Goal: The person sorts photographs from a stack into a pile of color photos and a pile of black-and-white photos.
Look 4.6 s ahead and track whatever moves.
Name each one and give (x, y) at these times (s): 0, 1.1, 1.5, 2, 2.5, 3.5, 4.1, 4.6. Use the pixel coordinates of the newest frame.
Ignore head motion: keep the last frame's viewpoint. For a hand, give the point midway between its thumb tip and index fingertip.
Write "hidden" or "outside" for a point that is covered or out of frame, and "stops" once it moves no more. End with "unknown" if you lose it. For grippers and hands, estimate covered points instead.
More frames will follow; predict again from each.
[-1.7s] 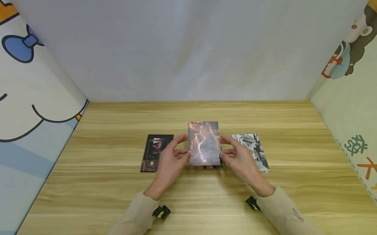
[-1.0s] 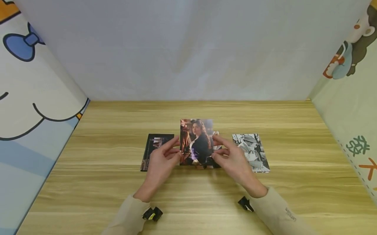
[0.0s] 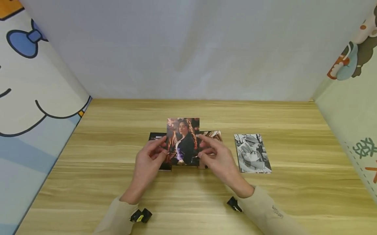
color photo of woman in dark jacket: (183, 141) (167, 143) (163, 144) (159, 144) (157, 144) (158, 146) (159, 150) (159, 151)
left hand: (166, 142) (150, 144) (146, 144) (143, 143) (142, 143) (144, 144) (145, 147) (146, 148)
right hand: (196, 144) (182, 146) (178, 147) (175, 147) (173, 146) (171, 146) stops

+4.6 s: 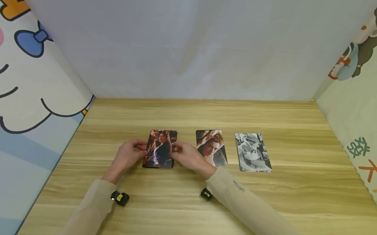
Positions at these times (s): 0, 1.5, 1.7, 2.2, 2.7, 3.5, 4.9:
left hand: (147, 147) (173, 139) (179, 140) (191, 142) (199, 145) (202, 147) (200, 144)
right hand: (171, 146) (192, 144) (199, 142) (212, 140) (215, 141) stops

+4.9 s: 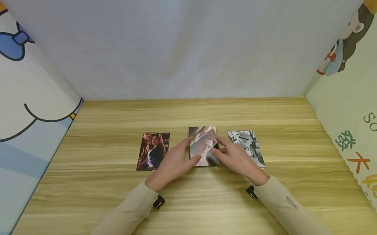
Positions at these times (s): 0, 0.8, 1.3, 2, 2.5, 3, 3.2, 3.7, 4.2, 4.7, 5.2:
color photo of woman with necklace: (204, 146) (204, 143) (203, 142) (202, 140) (201, 137) (198, 135) (195, 135) (192, 135) (186, 135) (179, 136) (170, 138)
left hand: (194, 144) (189, 141) (187, 140) (185, 139) (181, 137) (176, 136) (174, 136) (172, 137) (167, 137) (160, 137) (152, 138)
right hand: (209, 140) (212, 139) (212, 140) (213, 139) (214, 137) (212, 136) (209, 136) (205, 136) (201, 134) (196, 136) (187, 138)

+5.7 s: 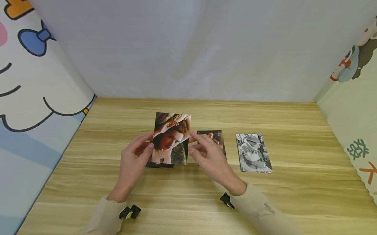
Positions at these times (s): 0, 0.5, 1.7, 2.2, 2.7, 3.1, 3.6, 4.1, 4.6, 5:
color photo of woman with necklace: (171, 138) (163, 139) (158, 143) (159, 143) (161, 146) stops
left hand: (154, 138) (147, 138) (144, 140) (144, 141) (146, 144) (148, 144) (148, 145) (148, 141) (164, 139) (184, 142)
right hand: (187, 139) (179, 140) (173, 142) (172, 142) (172, 143) (173, 143) (172, 145) (177, 143) (188, 142) (207, 141)

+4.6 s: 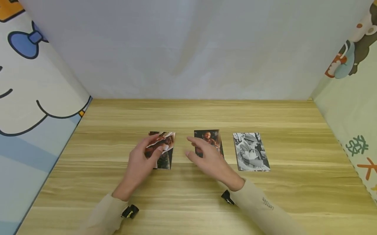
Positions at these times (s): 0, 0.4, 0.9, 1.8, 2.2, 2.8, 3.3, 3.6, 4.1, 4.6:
dark color photo of embracing couple: (209, 147) (209, 147) (209, 147) (208, 147) (209, 147) (209, 146) (210, 144) (210, 142) (208, 139) (199, 139)
left hand: (160, 140) (180, 143) (195, 145) (197, 146) (197, 145) (194, 144) (194, 145) (191, 144) (191, 142) (182, 140)
right hand: (184, 142) (204, 141) (214, 141) (218, 142) (218, 142) (221, 140) (222, 139) (222, 139) (219, 138) (212, 140)

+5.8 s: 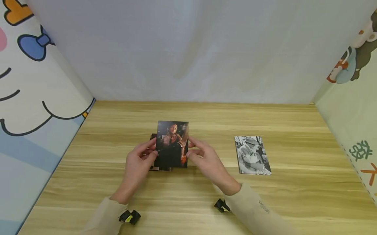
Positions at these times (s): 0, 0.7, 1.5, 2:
dark color photo of embracing couple: (172, 144) (160, 147) (157, 147) (158, 150)
left hand: (156, 143) (145, 145) (145, 144) (147, 147)
right hand: (186, 143) (173, 145) (169, 145) (167, 147)

